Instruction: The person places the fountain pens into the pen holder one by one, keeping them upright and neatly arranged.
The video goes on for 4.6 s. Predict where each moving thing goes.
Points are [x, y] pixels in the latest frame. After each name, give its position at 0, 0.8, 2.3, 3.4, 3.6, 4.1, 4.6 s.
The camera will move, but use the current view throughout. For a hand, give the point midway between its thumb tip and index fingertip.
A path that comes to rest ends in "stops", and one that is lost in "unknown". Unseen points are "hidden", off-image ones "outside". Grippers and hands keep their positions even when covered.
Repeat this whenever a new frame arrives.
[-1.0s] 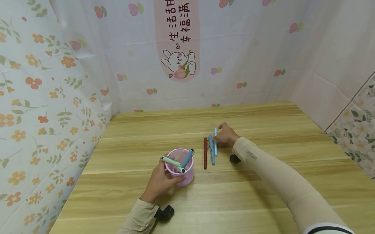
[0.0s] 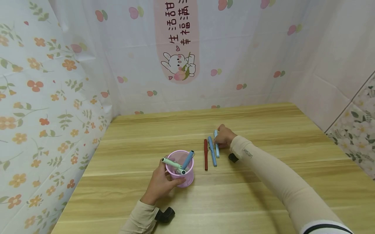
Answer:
light blue fountain pen: [217, 144] [218, 143] [212, 139] [206, 137] [205, 137] [199, 136] [196, 132]
right hand: [218, 136] [219, 136] [214, 129] [207, 128] [205, 127] [201, 125] [200, 120]

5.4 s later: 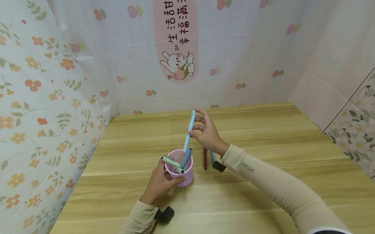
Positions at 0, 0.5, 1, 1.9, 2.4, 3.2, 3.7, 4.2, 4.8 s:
light blue fountain pen: [189, 131] [188, 137] [185, 146] [182, 155] stops
right hand: [194, 120] [191, 126] [188, 134] [197, 132] [206, 133] [211, 140] stops

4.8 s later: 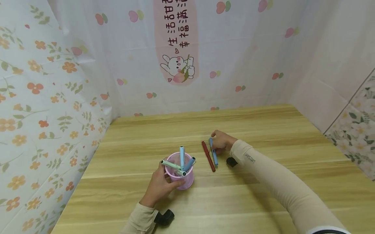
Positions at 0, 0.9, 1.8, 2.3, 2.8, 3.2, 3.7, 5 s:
medium blue fountain pen: [213, 152] [212, 149] [210, 144] [207, 143] [204, 142] [202, 142] [198, 140] [193, 139]
right hand: [214, 142] [213, 139] [211, 134] [209, 132] [207, 131] [205, 130] [202, 128] [198, 129]

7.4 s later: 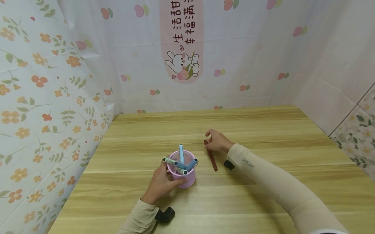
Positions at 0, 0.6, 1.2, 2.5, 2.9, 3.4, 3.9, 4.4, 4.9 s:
dark red fountain pen: [210, 155] [211, 156] [211, 155] [209, 148] [207, 146] [203, 143] [200, 140] [197, 135] [195, 139]
right hand: [207, 142] [208, 145] [209, 144] [208, 137] [205, 134] [202, 129] [200, 125] [201, 120] [199, 126]

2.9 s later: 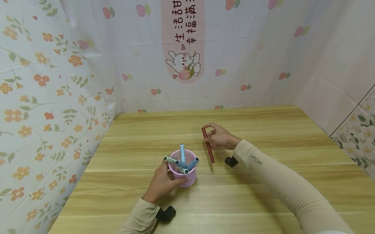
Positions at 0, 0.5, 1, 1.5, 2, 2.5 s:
dark red fountain pen: [208, 145] [205, 142] [201, 139] [198, 135] [196, 138] [186, 159]
right hand: [206, 133] [203, 129] [201, 125] [202, 120] [201, 125] [199, 140]

